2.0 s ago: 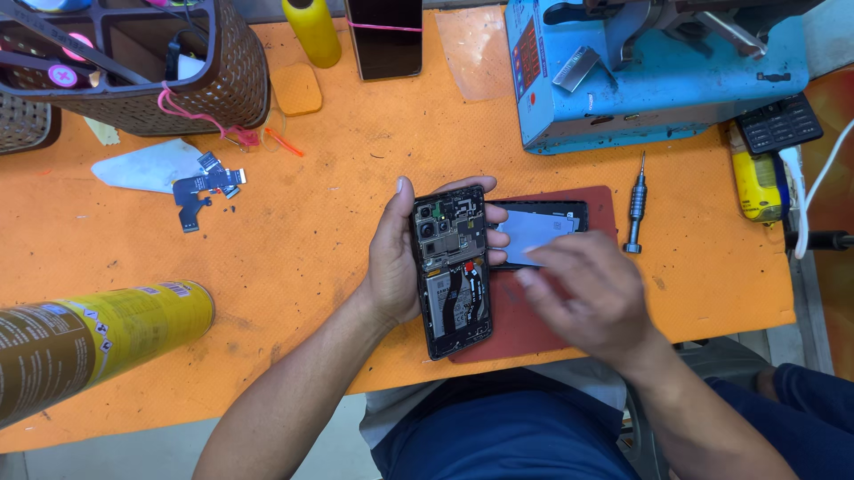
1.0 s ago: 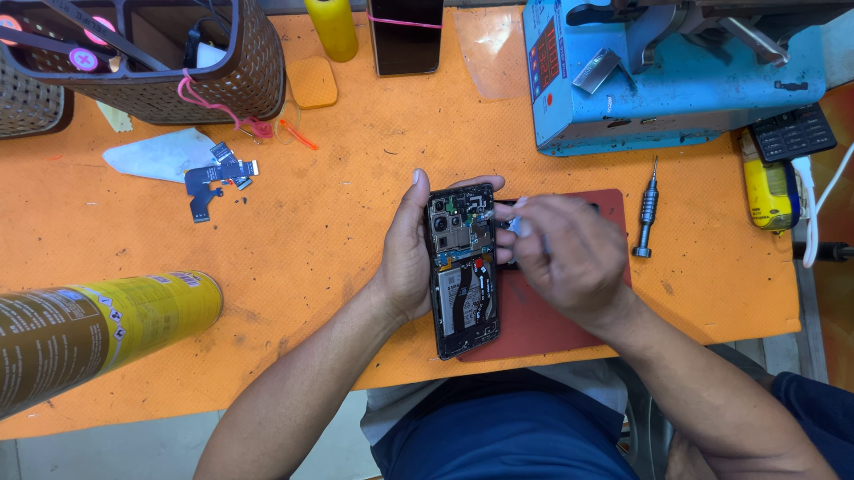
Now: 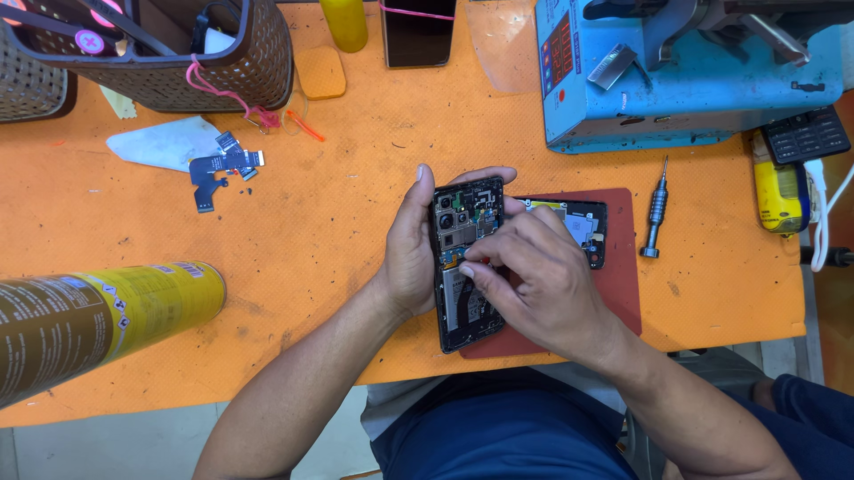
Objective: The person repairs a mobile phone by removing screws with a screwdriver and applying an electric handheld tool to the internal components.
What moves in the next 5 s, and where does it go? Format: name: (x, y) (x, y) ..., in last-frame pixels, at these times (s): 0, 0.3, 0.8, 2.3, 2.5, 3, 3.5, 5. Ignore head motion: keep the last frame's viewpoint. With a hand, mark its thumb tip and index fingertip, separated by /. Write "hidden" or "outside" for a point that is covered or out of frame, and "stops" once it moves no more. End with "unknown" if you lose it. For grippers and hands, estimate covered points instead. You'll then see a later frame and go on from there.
opened smartphone with exposed internals: (467, 264) (469, 261) (456, 249) (470, 281) (470, 289) (469, 291) (469, 295) (470, 298)
precision screwdriver: (658, 208) (658, 208) (658, 208) (574, 304) (571, 298) (565, 244) (536, 235) (559, 221)
left hand: (417, 167)/(506, 173) (417, 162)/(508, 170) (374, 158)/(473, 144) (456, 185)/(525, 207) (457, 195)/(523, 200) (464, 190)/(523, 205) (466, 195)/(527, 208) (469, 195)/(524, 210)
right hand: (467, 272)/(473, 258) (477, 256)/(487, 244) (514, 317)/(512, 270) (592, 332)/(585, 309) (570, 312)/(567, 284) (547, 256)/(590, 230) (535, 247)/(550, 235) (542, 245)/(531, 213)

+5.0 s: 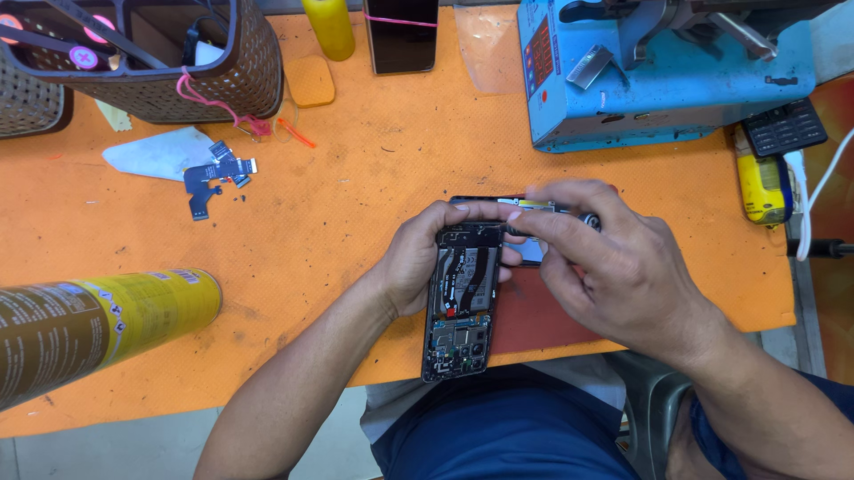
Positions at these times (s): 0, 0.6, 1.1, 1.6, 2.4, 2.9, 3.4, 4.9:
opened smartphone with exposed internals: (463, 301) (454, 298) (448, 300) (449, 298) (426, 284) (432, 289) (437, 290) (441, 287)
precision screwdriver: (547, 223) (551, 234) (546, 239) (510, 240) (468, 200) (472, 207) (495, 195) (488, 215)
left hand: (461, 199)/(515, 214) (453, 197)/(500, 198) (453, 196)/(501, 205) (454, 197)/(504, 204) (401, 172)/(467, 171) (413, 178)/(449, 183) (430, 180)/(474, 182) (434, 185)/(482, 189)
right hand: (532, 247)/(520, 216) (560, 243)/(571, 230) (555, 244)/(572, 232) (507, 250)/(525, 238) (461, 239)/(477, 215) (469, 239)/(468, 227) (487, 222)/(467, 202) (499, 237)/(497, 218)

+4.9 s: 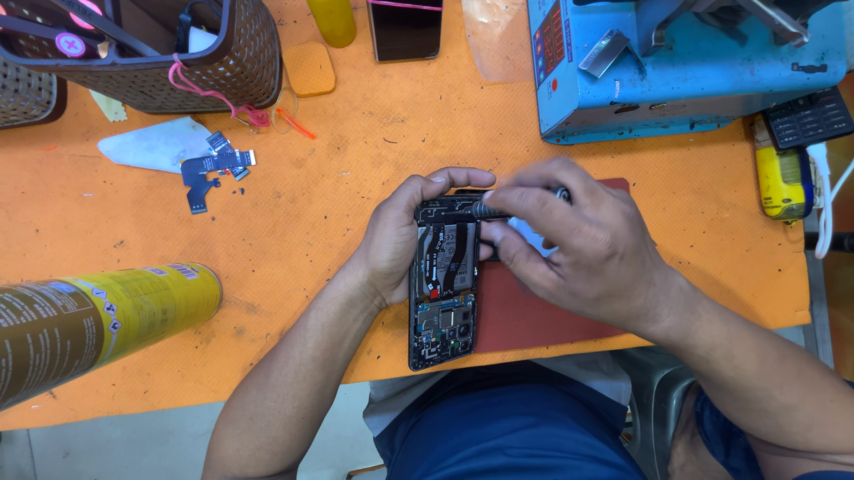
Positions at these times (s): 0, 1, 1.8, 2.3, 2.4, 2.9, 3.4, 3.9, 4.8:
opened smartphone with exposed internals: (444, 281) (442, 287) (446, 288) (451, 299) stops
precision screwdriver: (494, 208) (534, 229) (538, 225) (527, 226) (529, 229) (538, 223) (544, 220) (541, 225) (534, 233)
left hand: (438, 177)/(487, 180) (444, 179)/(494, 189) (449, 179)/(498, 191) (451, 197)/(495, 193) stops
right hand: (505, 232)/(502, 211) (538, 236)/(546, 224) (537, 237)/(547, 226) (520, 243)/(536, 224) (532, 258)/(526, 242) (538, 234)/(552, 214) (544, 239)/(571, 222) (540, 242)/(563, 225) (540, 255)/(540, 234)

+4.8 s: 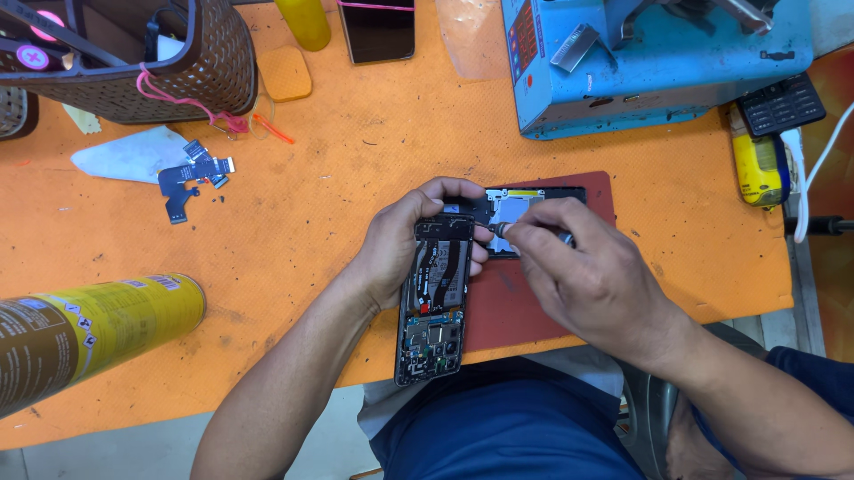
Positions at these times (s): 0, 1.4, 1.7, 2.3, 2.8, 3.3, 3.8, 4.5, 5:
precision screwdriver: (514, 232) (559, 229) (531, 253) (507, 247) (552, 248) (568, 222) (685, 194) (660, 199) (654, 185)
left hand: (435, 198)/(477, 193) (443, 200)/(490, 196) (444, 203)/(493, 201) (444, 208)/(491, 199) (453, 221)/(506, 216) (457, 223)/(515, 219) (466, 226)/(513, 225) (451, 194)/(501, 209) (448, 195)/(496, 206)
right hand: (521, 254)/(520, 233) (582, 247)/(537, 197) (501, 246)/(500, 221) (490, 248)/(504, 230) (510, 254)/(510, 262) (531, 245)/(518, 245) (641, 218)/(630, 240) (662, 211)/(655, 182) (630, 176)/(663, 162)

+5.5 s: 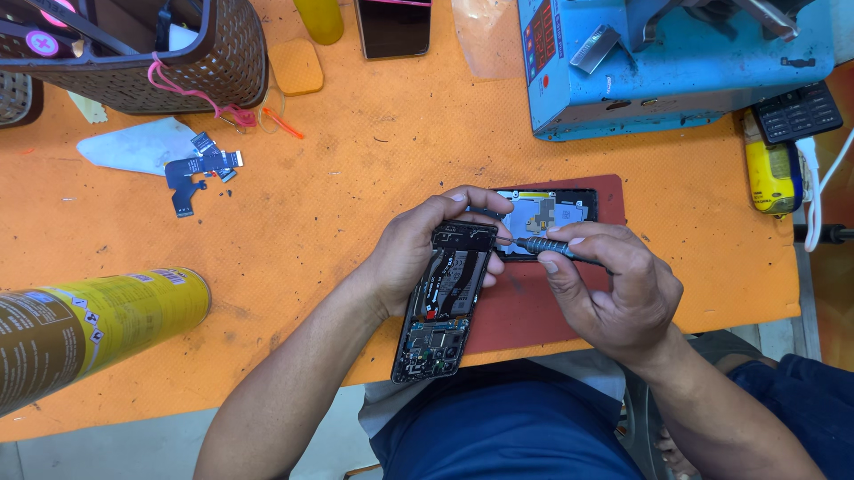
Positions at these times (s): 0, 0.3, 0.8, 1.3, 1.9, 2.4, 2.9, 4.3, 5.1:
precision screwdriver: (547, 247) (541, 245) (542, 239) (542, 242) (542, 235) (534, 226) (516, 242) (480, 234) (493, 236)
left hand: (456, 193)/(504, 207) (456, 191)/(502, 206) (456, 190)/(501, 207) (454, 192)/(500, 206) (449, 188)/(495, 199) (450, 188)/(508, 215) (454, 185)/(515, 213) (437, 166)/(511, 205) (434, 168)/(512, 209)
right hand: (542, 259)/(587, 246) (541, 261)/(562, 252) (545, 254)/(545, 235) (550, 253)/(547, 234) (554, 252)/(562, 243) (540, 234)/(551, 221) (531, 247)/(554, 236) (472, 270)/(470, 230) (483, 268)/(501, 235)

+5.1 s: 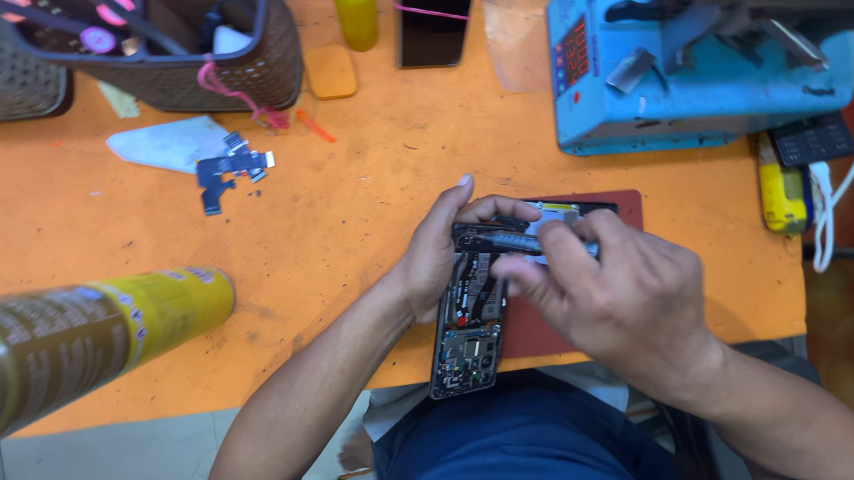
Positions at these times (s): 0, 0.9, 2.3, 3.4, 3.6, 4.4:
precision screwdriver: (523, 243) (536, 233) (533, 249) (527, 242) (537, 242) (609, 229)
right hand: (512, 273)/(532, 242) (553, 243)/(570, 224) (524, 281)/(537, 243) (532, 263)/(537, 239) (547, 256)/(560, 243) (629, 234)/(634, 224)

